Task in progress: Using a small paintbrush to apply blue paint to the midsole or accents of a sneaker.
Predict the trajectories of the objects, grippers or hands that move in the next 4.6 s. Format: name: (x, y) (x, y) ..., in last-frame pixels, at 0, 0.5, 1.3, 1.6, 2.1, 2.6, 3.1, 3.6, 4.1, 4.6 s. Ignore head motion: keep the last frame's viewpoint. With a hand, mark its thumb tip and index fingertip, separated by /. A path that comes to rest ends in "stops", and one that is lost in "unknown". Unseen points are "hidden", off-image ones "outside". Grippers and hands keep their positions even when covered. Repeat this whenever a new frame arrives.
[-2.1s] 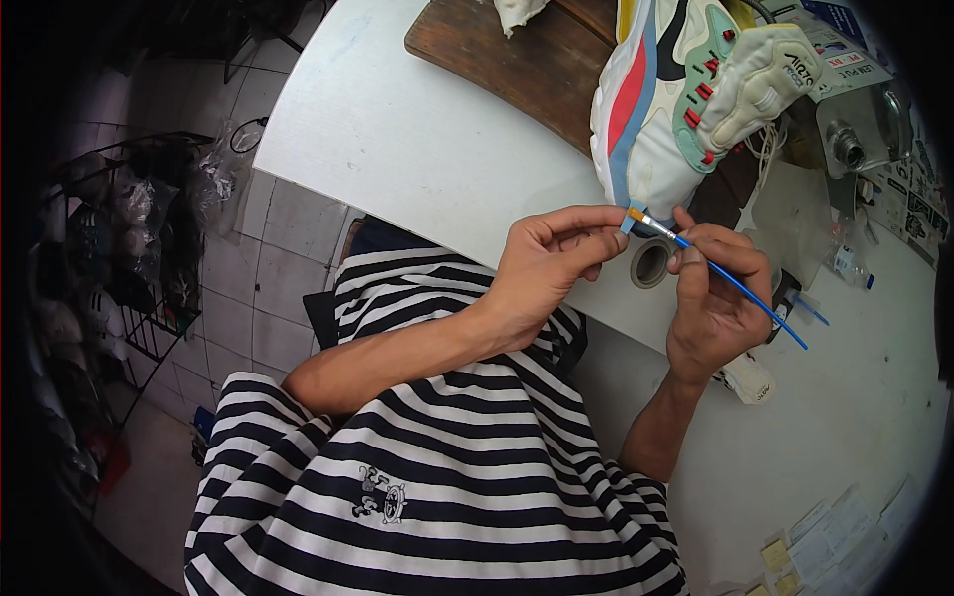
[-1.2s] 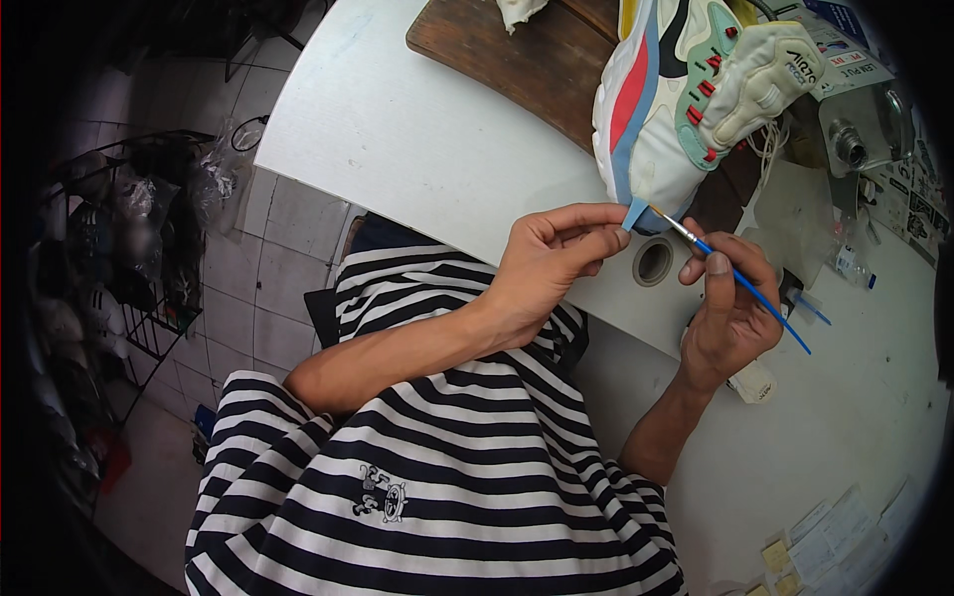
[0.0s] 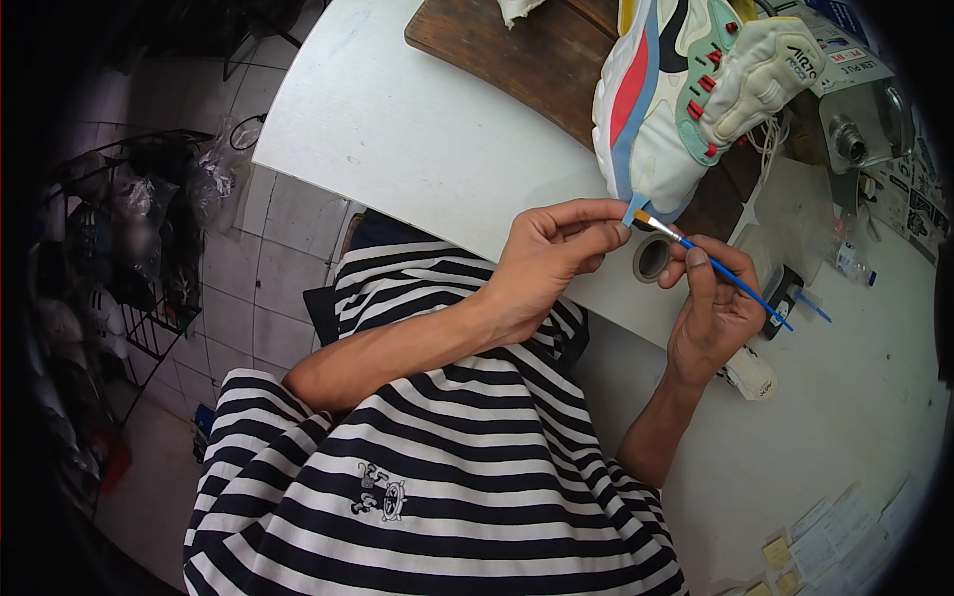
small blue-handled paintbrush: (715, 265) (714, 266) (726, 269) (723, 267) (882, 321) (900, 210) (880, 177) (898, 207) (890, 211) (872, 245)
left hand: (618, 233)/(629, 214) (616, 233)/(627, 214) (618, 233)/(627, 214) (617, 234)/(629, 216) (606, 227)/(614, 219) (588, 219)/(592, 221) stops
right hand: (697, 252)/(698, 238) (692, 252)/(695, 239) (701, 252)/(707, 238) (695, 248)/(702, 233) (879, 324)/(884, 300) (889, 197)/(893, 190) (860, 159)/(861, 158) (895, 199)/(893, 194) (886, 203)/(888, 196) (870, 232)/(879, 227)

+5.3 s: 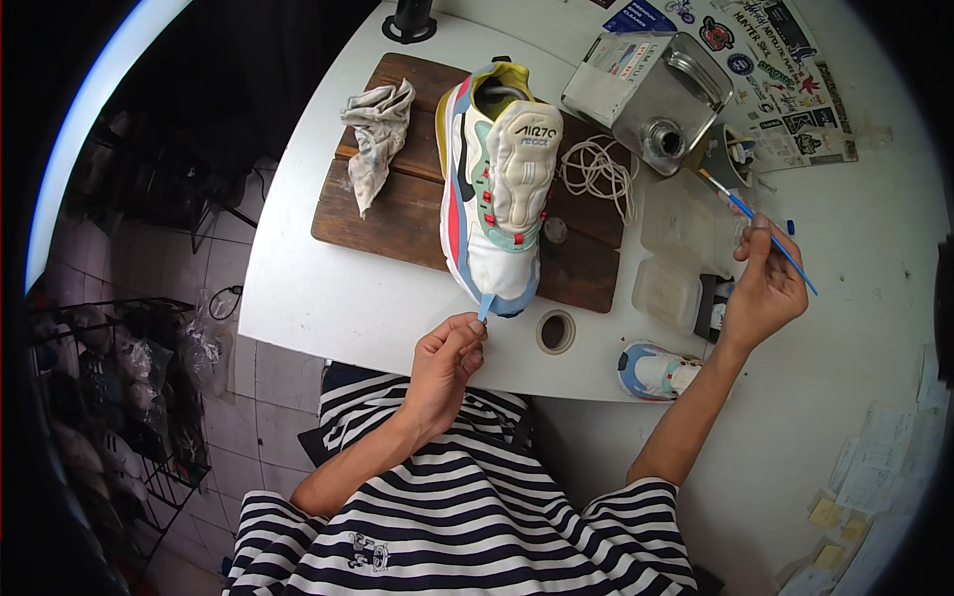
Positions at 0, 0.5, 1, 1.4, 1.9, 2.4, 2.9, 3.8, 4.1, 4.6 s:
small blue-handled paintbrush: (760, 226) (748, 236) (587, 313) (574, 336) (577, 330) (581, 330) (583, 328) (582, 330) (577, 328) (576, 320)
left hand: (475, 326)/(485, 323) (477, 327)/(484, 327) (487, 324)/(499, 323) stops
right hand: (758, 222)/(757, 221) (773, 247)/(748, 244) (596, 312)/(582, 298) (554, 335)/(558, 322) (555, 331)/(555, 318) (557, 328)/(558, 316) (563, 329)/(563, 317) (560, 330)/(561, 319) (557, 328)/(557, 318) (563, 318)/(562, 311)

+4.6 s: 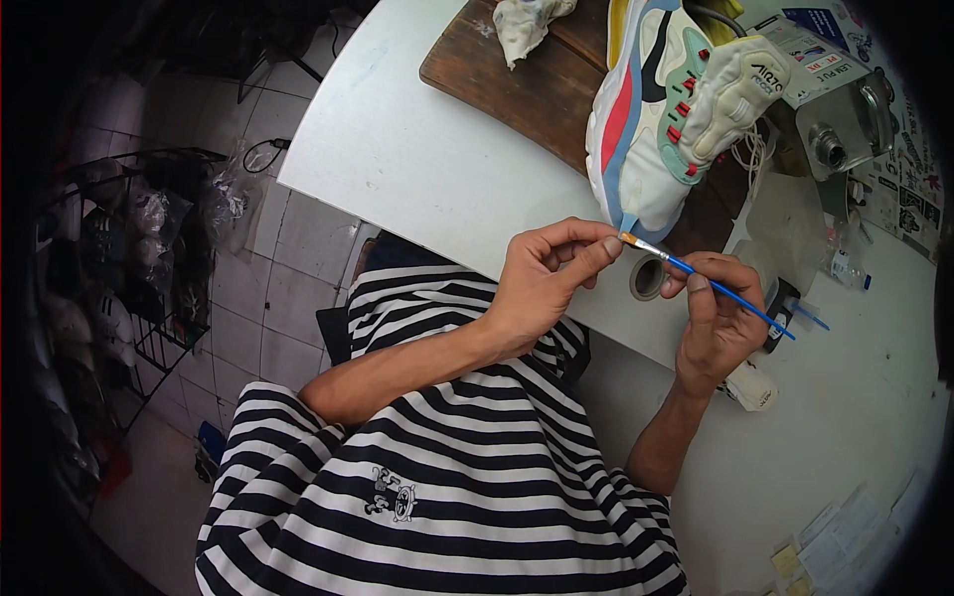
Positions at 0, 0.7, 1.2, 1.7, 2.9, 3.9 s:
small blue-handled paintbrush: (710, 282) (709, 288) (706, 290) (702, 294) (719, 284) (713, 302)
left hand: (613, 247)/(620, 243) (603, 254)/(619, 242) (584, 254)/(615, 250) (581, 254)/(614, 250) (572, 241)/(575, 220) (570, 236)/(575, 213)

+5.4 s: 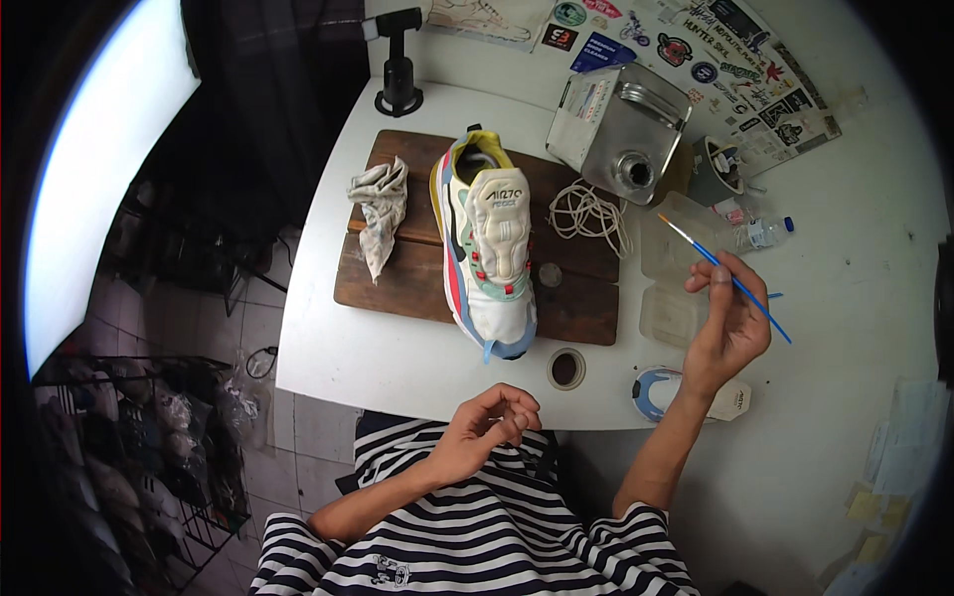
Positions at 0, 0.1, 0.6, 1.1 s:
small blue-handled paintbrush: (726, 271) (726, 253) (606, 291) (590, 296)
left hand: (517, 420)/(533, 408) (530, 418)/(544, 404) (532, 433)/(540, 425) (530, 427)/(537, 417)
right hand: (714, 272)/(718, 257) (708, 250)/(716, 239) (599, 310)/(604, 286) (543, 347)/(580, 302)

